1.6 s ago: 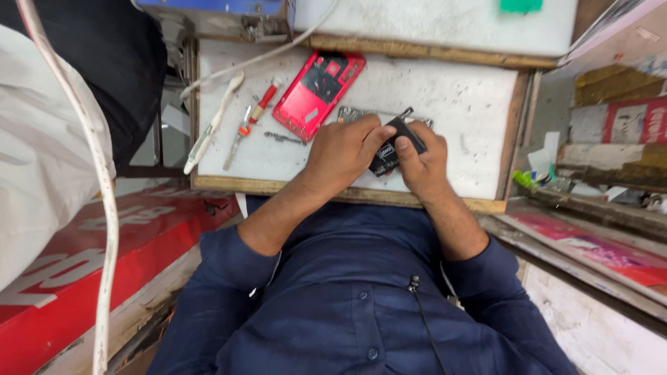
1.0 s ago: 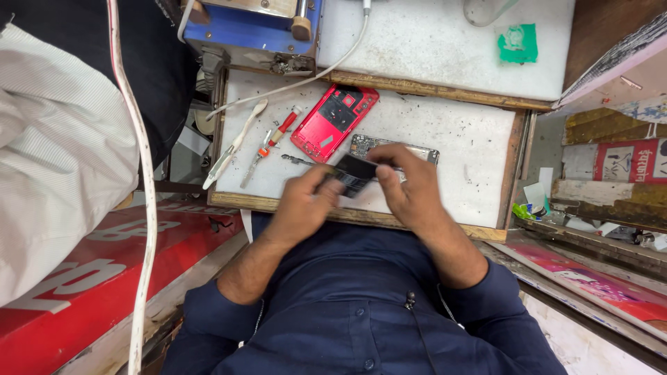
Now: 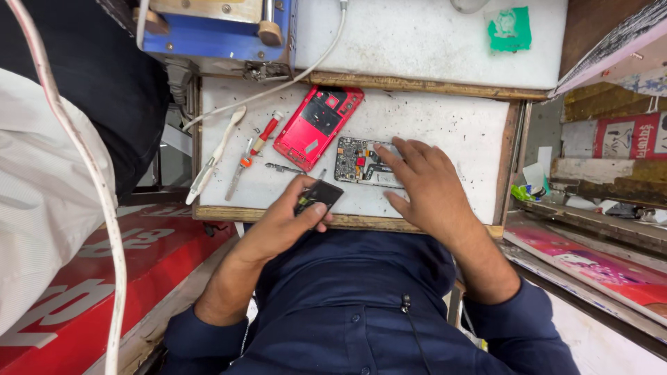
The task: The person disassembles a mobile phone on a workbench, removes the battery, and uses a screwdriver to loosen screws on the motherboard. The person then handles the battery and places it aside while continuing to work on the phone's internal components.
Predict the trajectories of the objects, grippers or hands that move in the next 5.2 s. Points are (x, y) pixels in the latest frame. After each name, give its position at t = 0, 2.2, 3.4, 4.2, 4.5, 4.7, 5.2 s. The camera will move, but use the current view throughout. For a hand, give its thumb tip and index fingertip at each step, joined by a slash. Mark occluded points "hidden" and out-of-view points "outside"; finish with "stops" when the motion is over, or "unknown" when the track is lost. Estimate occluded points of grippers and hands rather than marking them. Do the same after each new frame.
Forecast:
black phone battery: (318, 198) (284, 166) (276, 168) stops
squeezed glue tube: hidden hidden (489, 88) (308, 172) (301, 186) (320, 190) (318, 187)
small black tube cap: hidden hidden hidden (368, 199) (415, 168) (445, 148) (444, 151)
left hand: (320, 205)/(325, 192) (299, 181)/(286, 160) (301, 191)/(302, 173) (294, 165)/(293, 153) (292, 168)/(303, 166) (314, 177)/(318, 180) (313, 174)/(323, 183)
right hand: (387, 193)/(380, 143) outside (485, 103)/(494, 94) (370, 202)/(373, 194) (440, 153)/(433, 152) (438, 142)/(431, 143) (432, 144)/(427, 143)

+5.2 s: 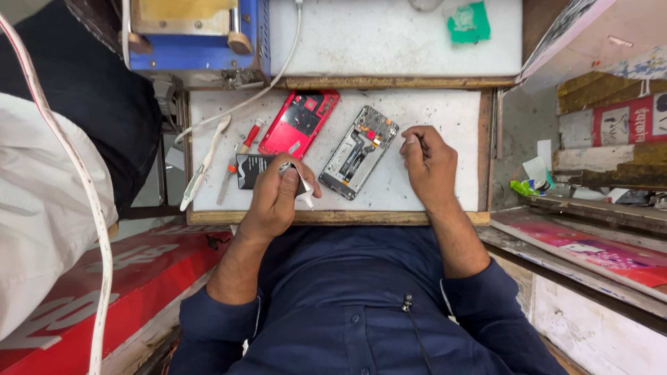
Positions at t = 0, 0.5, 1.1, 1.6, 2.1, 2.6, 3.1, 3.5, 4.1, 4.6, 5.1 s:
squeezed glue tube: (299, 183) (307, 176) (335, 156) (349, 153) (365, 147) (363, 155) (354, 166) (347, 177) (351, 176) (354, 162) (363, 159)
small black tube cap: (421, 143) (418, 143) (408, 141) stops
left hand: (292, 170)/(305, 180) (300, 176)/(306, 169) (338, 154)/(342, 154) (354, 160)/(354, 147) (373, 155)/(367, 142) (369, 163)/(363, 149) (361, 174)/(357, 161) (354, 183)/(351, 170) (358, 184)/(353, 171) (360, 169)/(355, 158) (368, 166)/(362, 154)
right hand: (409, 137)/(405, 137) (407, 137)/(404, 136) (398, 138)/(399, 136) (397, 141)/(397, 137) stops

